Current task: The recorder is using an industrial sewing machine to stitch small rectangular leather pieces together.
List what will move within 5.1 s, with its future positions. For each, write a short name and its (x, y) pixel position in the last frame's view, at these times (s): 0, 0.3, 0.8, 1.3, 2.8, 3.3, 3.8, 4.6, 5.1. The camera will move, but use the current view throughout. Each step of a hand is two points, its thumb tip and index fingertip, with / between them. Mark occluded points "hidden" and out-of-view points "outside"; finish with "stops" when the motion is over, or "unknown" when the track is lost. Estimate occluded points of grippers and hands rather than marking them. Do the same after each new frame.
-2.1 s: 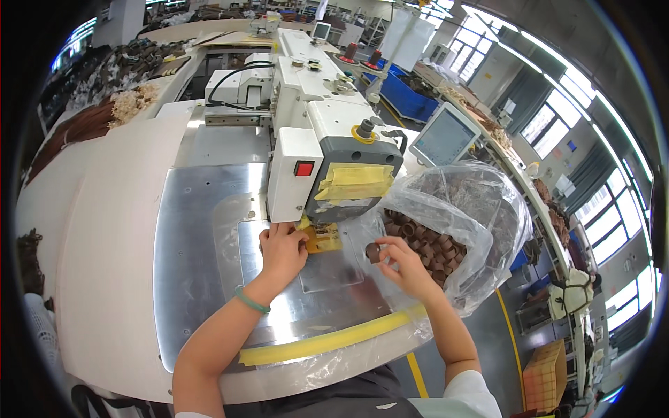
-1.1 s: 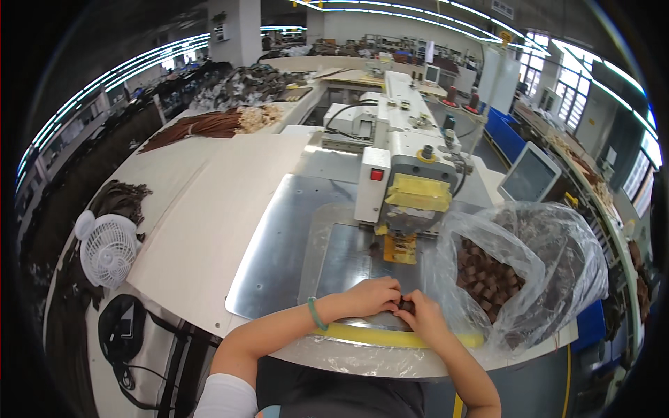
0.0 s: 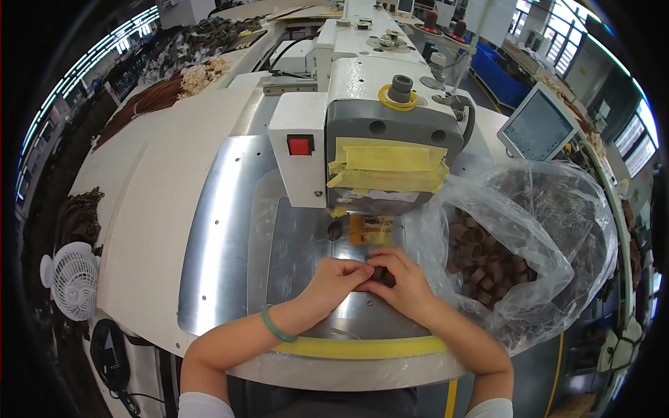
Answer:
brown leather loop: (380, 274) (384, 233) (365, 234) (362, 227) (369, 229) (371, 228) (370, 228) (368, 235) (375, 248)
left hand: (369, 268)/(376, 271) (359, 250)/(371, 244) (343, 239)/(354, 223) (367, 231)/(358, 224) (363, 229)/(359, 224) (365, 228)/(359, 225) (363, 230)/(359, 226) (362, 243)/(358, 238) (359, 253)/(365, 247)
right hand: (368, 281)/(373, 262) (381, 244)/(388, 222) (376, 245)/(376, 231) (377, 238)/(373, 229) (379, 232)/(382, 226) (378, 232)/(382, 226) (378, 232)/(381, 226) (380, 243)/(380, 230) (368, 258)/(377, 243)

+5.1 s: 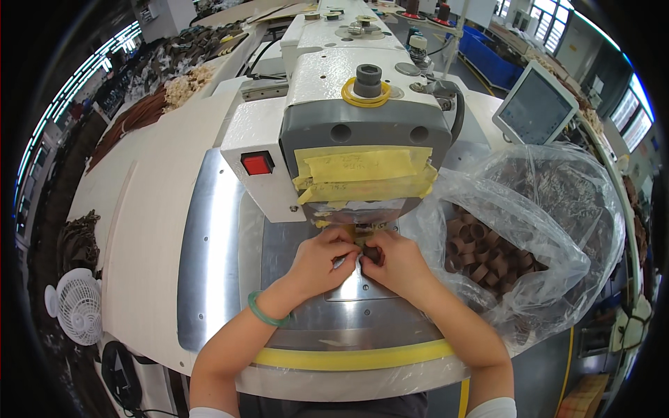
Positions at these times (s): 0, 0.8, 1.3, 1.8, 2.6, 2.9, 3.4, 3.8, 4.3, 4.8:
brown leather loop: (369, 252) (358, 231) (363, 230) (363, 231) (362, 230) (363, 230) (358, 230) (362, 229) (354, 259) (354, 255)
left hand: (352, 259)/(358, 251) (355, 235)/(350, 229) (355, 231)/(350, 223) (355, 232)/(350, 224) (355, 233)/(350, 225) (354, 234)/(354, 229) (352, 231)/(349, 226) (355, 231)/(352, 226) (341, 266)/(348, 250) (342, 254)/(353, 240)
right hand: (363, 263)/(371, 246) (372, 235)/(373, 228) (373, 233)/(376, 227) (374, 234)/(376, 229) (372, 232)/(374, 226) (372, 232)/(374, 227) (368, 232)/(371, 227) (371, 232)/(374, 225) (357, 276)/(367, 268) (357, 270)/(365, 266)

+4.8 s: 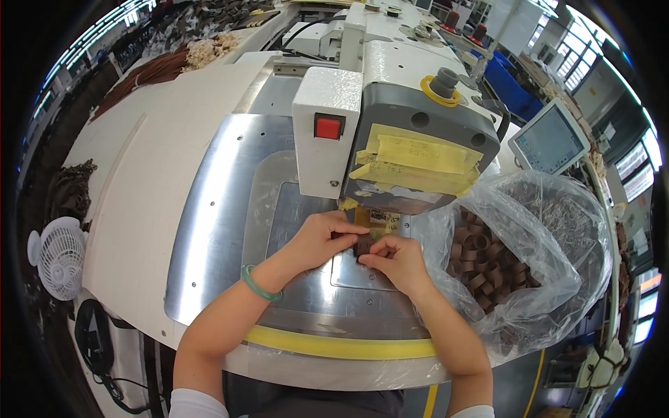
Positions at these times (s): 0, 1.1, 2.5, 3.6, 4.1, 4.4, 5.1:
brown leather loop: (364, 245) (368, 242) (338, 229) hidden hidden hidden hidden
brown leather loop: hidden hidden hidden (372, 252) (387, 244) (393, 238) (404, 238)
left hand: (353, 241)/(366, 229) (352, 239)/(354, 231) (340, 237)/(337, 218) (370, 266)/(384, 241) (384, 262)/(382, 244) (395, 254)/(395, 239) (395, 256)/(392, 239)
right hand: (363, 260)/(371, 257) (367, 249)/(376, 231) (468, 228)/(467, 225) (387, 244)/(392, 234) (398, 243)/(404, 236) (405, 239)/(411, 234) (415, 235)/(420, 226)

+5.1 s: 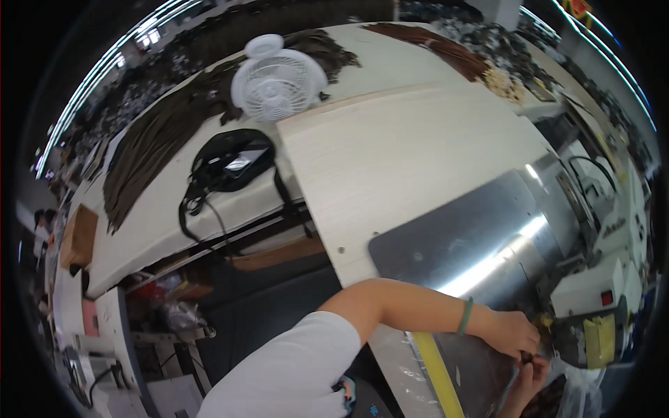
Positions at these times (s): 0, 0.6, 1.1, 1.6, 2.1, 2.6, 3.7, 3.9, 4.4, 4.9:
brown leather loop: (526, 357) (519, 337) (518, 323) (522, 328) (521, 328) (520, 329) (519, 326) (520, 329) (516, 336) (497, 354)
left hand: (515, 363)/(524, 352) (503, 334)/(513, 332) (513, 328)/(517, 320) (517, 328)/(518, 321) (516, 328)/(517, 321) (516, 327)/(515, 321) (517, 327)/(511, 322) (517, 328)/(513, 323) (509, 336)/(511, 331) (517, 340)/(522, 338)
right hand: (530, 361)/(535, 358) (513, 350)/(523, 340) (515, 340)/(520, 331) (520, 337)/(524, 335) (519, 336)/(524, 335) (520, 337)/(525, 335) (519, 335)/(522, 334) (520, 337)/(524, 336) (512, 348)/(521, 344) (493, 353)/(506, 351)

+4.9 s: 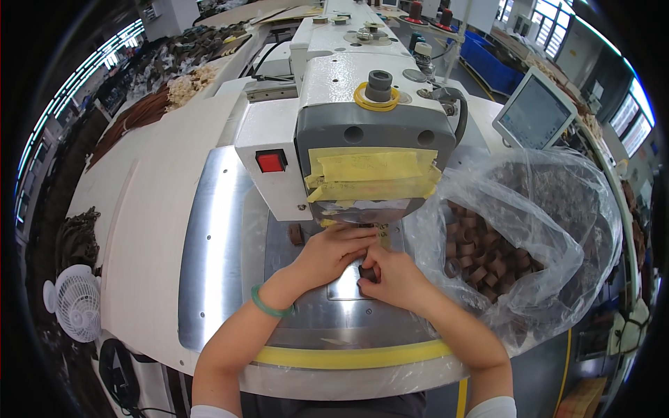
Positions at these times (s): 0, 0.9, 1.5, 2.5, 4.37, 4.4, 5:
brown leather loop: (368, 274) (366, 229) (366, 229) (368, 230) (369, 229) (369, 229) (359, 262)
left hand: (365, 247)/(369, 238) (360, 234)/(355, 227) (360, 233)/(354, 228) (360, 234)/(355, 228) (361, 231)/(355, 230) (361, 232)/(355, 230) (350, 268)/(351, 255)
right hand: (364, 278)/(372, 262) (376, 234)/(380, 227) (377, 233)/(378, 226) (378, 233)/(379, 226) (376, 231)/(377, 224) (376, 231)/(377, 224) (366, 275)/(375, 264)

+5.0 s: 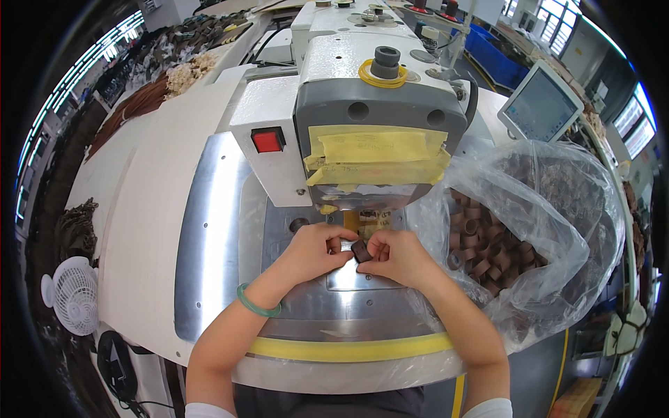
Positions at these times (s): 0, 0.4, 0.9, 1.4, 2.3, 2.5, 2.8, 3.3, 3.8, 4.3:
brown leather loop: (361, 251) (358, 245) (358, 243) (364, 236) (354, 242) (286, 241) stops
brown leather loop: hidden hidden hidden hidden hidden hidden (443, 218) (363, 239) (365, 227) (357, 219)
left hand: (349, 257)/(351, 244) (347, 243)/(356, 230) (348, 241)/(357, 229) (354, 249)/(356, 236) (342, 266)/(340, 232) (311, 251)/(313, 221) (306, 242)/(309, 223) (353, 253)/(353, 243) (347, 237)/(354, 233) (361, 226)/(353, 217)

